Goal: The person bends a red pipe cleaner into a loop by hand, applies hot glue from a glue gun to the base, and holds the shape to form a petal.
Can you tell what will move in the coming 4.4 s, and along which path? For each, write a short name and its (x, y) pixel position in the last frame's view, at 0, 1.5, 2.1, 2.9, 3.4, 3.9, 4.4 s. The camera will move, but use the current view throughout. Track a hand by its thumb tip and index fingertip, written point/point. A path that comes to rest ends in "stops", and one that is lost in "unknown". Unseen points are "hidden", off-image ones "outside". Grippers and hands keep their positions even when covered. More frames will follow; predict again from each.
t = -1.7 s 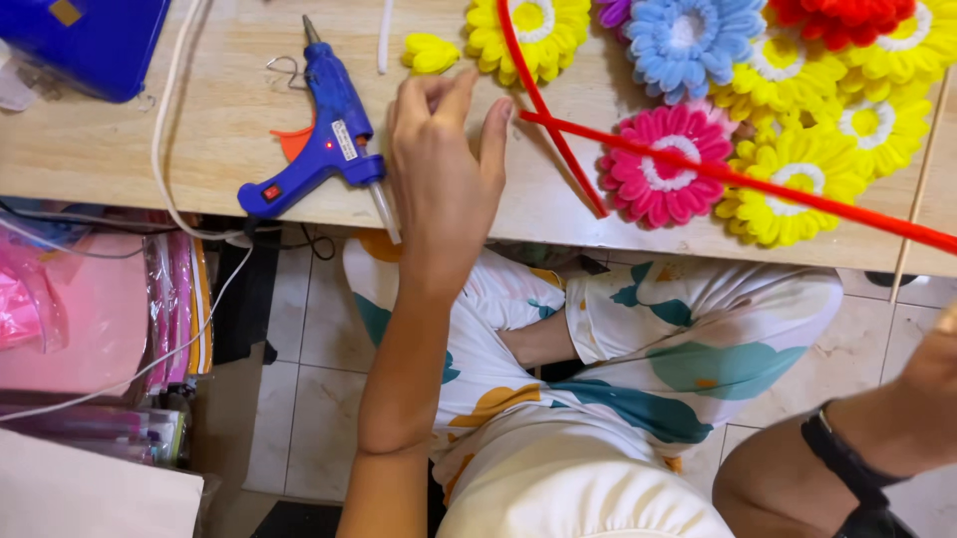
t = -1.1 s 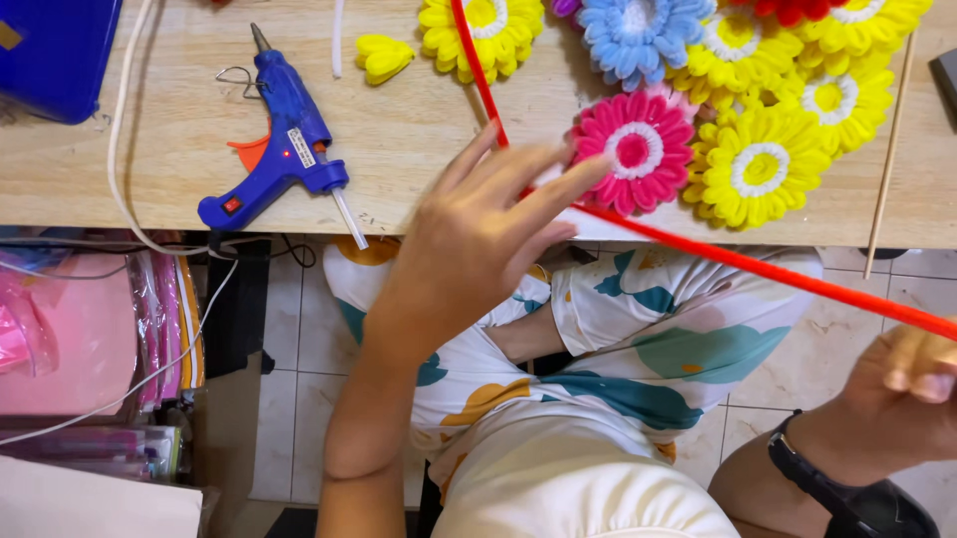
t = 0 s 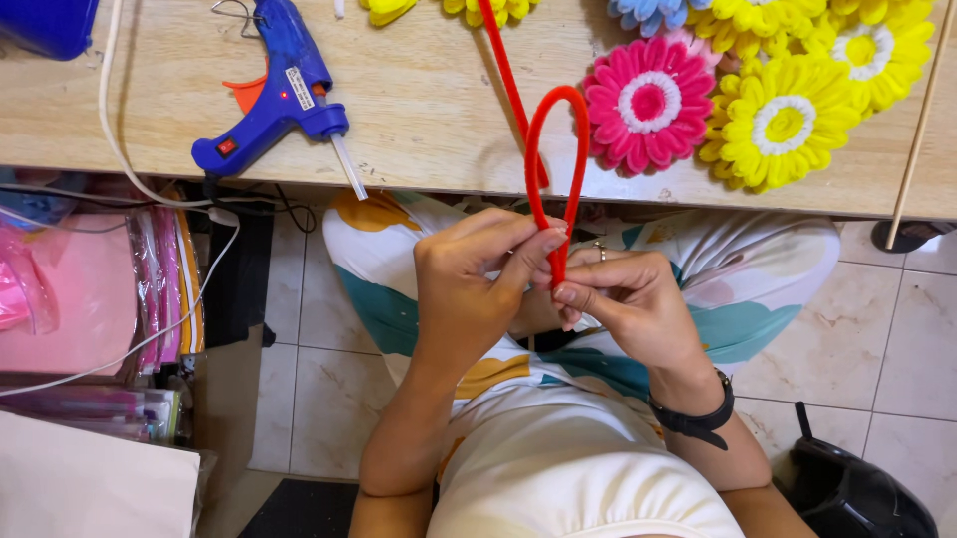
red pipe cleaner: (559, 164) (518, 163) (492, 230) (490, 275) (499, 288) (516, 288) (523, 222)
left hand: (555, 229)/(556, 221) (560, 272)/(558, 258) (548, 300)/(545, 284) (486, 269)/(487, 267) (444, 236)/(462, 244) (448, 214)/(475, 218) (456, 228)/(444, 209)
right hand: (553, 291)/(548, 290) (547, 308)/(554, 322) (555, 323)/(559, 340) (563, 359)/(571, 367) (572, 366)/(576, 373) (582, 360)/(589, 367) (597, 276)/(598, 291)

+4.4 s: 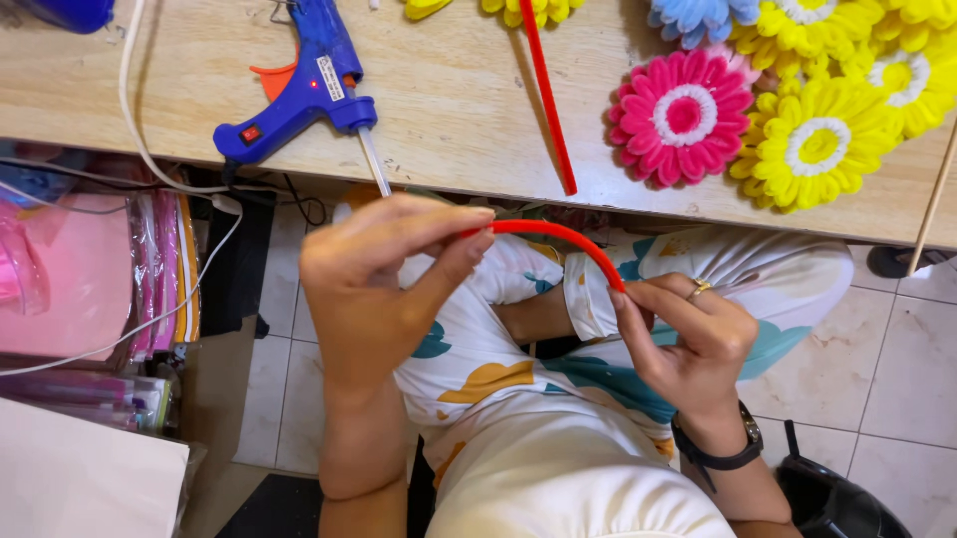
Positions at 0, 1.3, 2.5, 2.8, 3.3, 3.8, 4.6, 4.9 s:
red pipe cleaner: (553, 230) (549, 256) (539, 295) (561, 282) (571, 246) (581, 256) (587, 264) (586, 262)
left hand: (490, 233)/(480, 213) (501, 226)/(528, 227) (552, 343)/(539, 341) (574, 325)/(560, 321) (578, 271)/(563, 285) (612, 297)/(603, 270) (584, 260)/(581, 255) (576, 248)/(573, 248)
right hand: (620, 289)/(620, 303) (579, 302)/(578, 306) (552, 335)/(549, 345) (568, 318)/(568, 326) (570, 300)/(571, 307) (589, 302)/(577, 304) (596, 303)/(581, 296) (593, 303)/(580, 295)

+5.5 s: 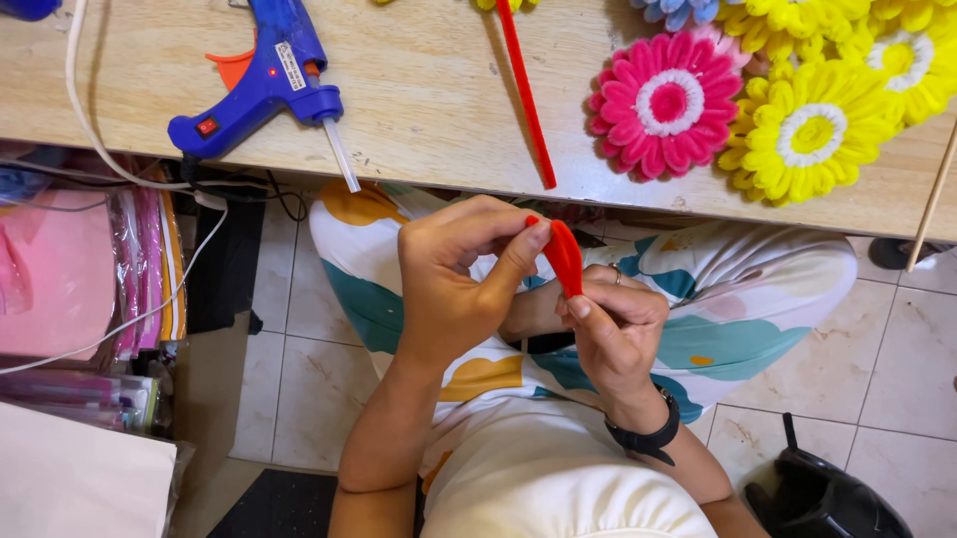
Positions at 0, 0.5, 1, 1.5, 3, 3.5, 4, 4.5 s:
red pipe cleaner: (564, 257) (566, 229) (560, 241) (554, 264) (579, 230) (564, 237) (550, 257) (549, 272)
left hand: (542, 226)/(550, 227) (597, 274)/(590, 247) (580, 257)/(576, 245) (559, 237)/(557, 239) (533, 254)/(527, 226) (551, 273)/(544, 255) (553, 295)/(544, 262) (548, 298)/(554, 261)
right hand: (571, 300)/(557, 296) (578, 283)/(564, 292) (568, 292)/(557, 303) (568, 306)/(557, 313) (575, 265)/(561, 263) (563, 272)/(551, 272) (556, 288)/(553, 295) (556, 300)/(549, 303)

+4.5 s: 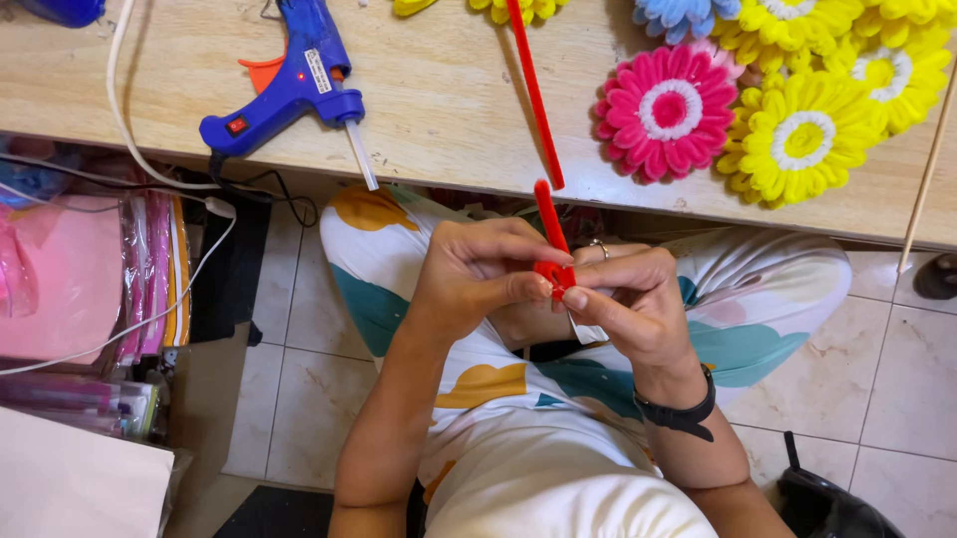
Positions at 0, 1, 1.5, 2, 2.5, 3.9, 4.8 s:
red pipe cleaner: (556, 269) (564, 282) (566, 263) (553, 247) (543, 226) (544, 241) (552, 232)
left hand: (556, 293)/(562, 258) (560, 296)/(562, 279) (558, 286)/(550, 271) (540, 271)/(539, 265) (527, 254)/(524, 247) (535, 269)/(538, 263) (540, 253)/(549, 251)
right hand: (563, 297)/(556, 300) (567, 321)/(559, 328) (550, 290)/(551, 299) (540, 264)/(577, 252) (578, 192)/(556, 176) (546, 263)/(551, 255) (548, 250)/(555, 249)

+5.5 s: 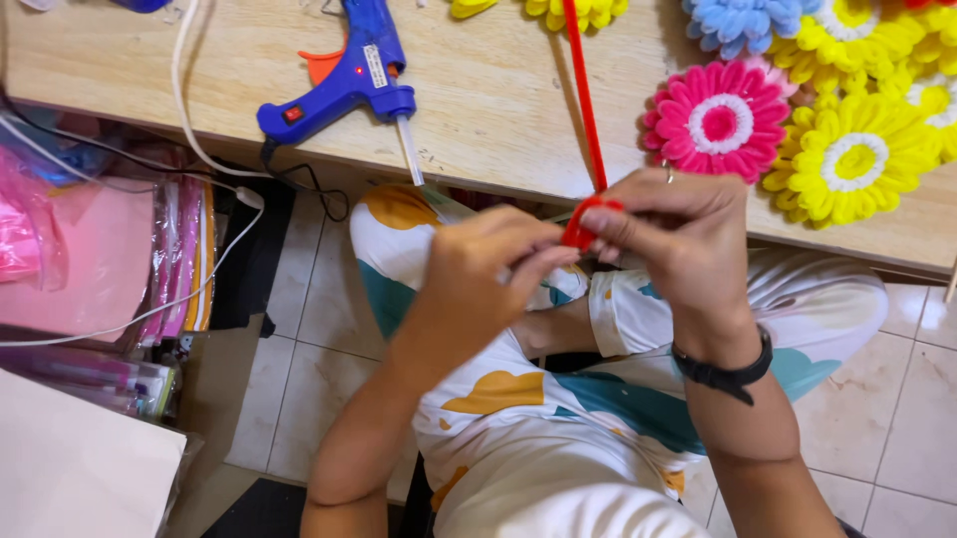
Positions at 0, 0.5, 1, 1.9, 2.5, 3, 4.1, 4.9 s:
red pipe cleaner: (583, 221) (572, 142) (571, 140) (573, 142) (571, 140) (572, 139) (594, 140) (591, 139)
blue hot glue gun: (365, 67) (373, 82) (470, 270) (481, 259) (498, 256) (487, 263) (413, 120) (413, 120)
left hand: (568, 247)/(559, 229) (367, 133)/(347, 71) (498, 303)/(463, 261) (506, 284)/(473, 255) (525, 279)/(483, 260) (512, 292)/(474, 256) (602, 174)/(573, 133) (587, 168)/(569, 150)
right hand: (576, 213)/(590, 207) (573, 125)/(576, 128) (580, 122)/(578, 127) (582, 125)/(577, 139) (579, 123)/(578, 139) (580, 122)/(579, 138) (597, 125)/(589, 134) (598, 124)/(594, 130)

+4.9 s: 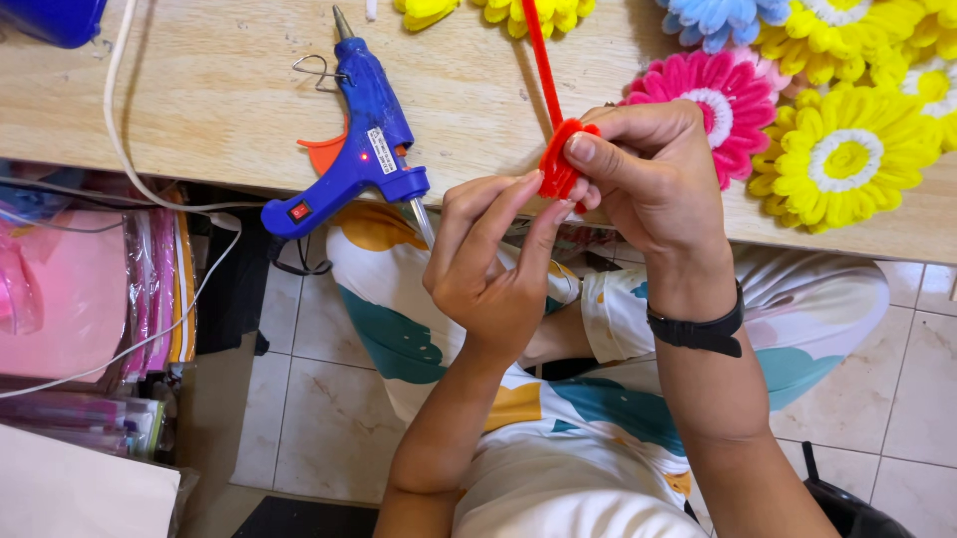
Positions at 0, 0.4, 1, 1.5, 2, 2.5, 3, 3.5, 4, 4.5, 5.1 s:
red pipe cleaner: (561, 161) (559, 158) (558, 150) (557, 150) (533, 165) (586, 243) (585, 253) (567, 297) (554, 274) (583, 294) (586, 285)
left hand: (559, 194)/(536, 179) (551, 193)/(533, 175) (551, 186)/(533, 181) (547, 192)/(536, 186) (521, 215)/(506, 209) (566, 275)/(558, 274) (547, 300)/(543, 272) (579, 336)/(582, 303) (562, 306)/(574, 295) (575, 330)/(573, 332) (547, 304)/(559, 295)
right hand: (568, 143)/(565, 149) (567, 141)/(565, 150) (568, 133)/(567, 148) (569, 136)/(565, 151) (577, 205)/(553, 181) (569, 280)/(568, 256) (576, 286)/(569, 279) (572, 321)/(591, 331) (579, 315)/(597, 336) (568, 330)/(557, 317) (576, 307)/(565, 313)

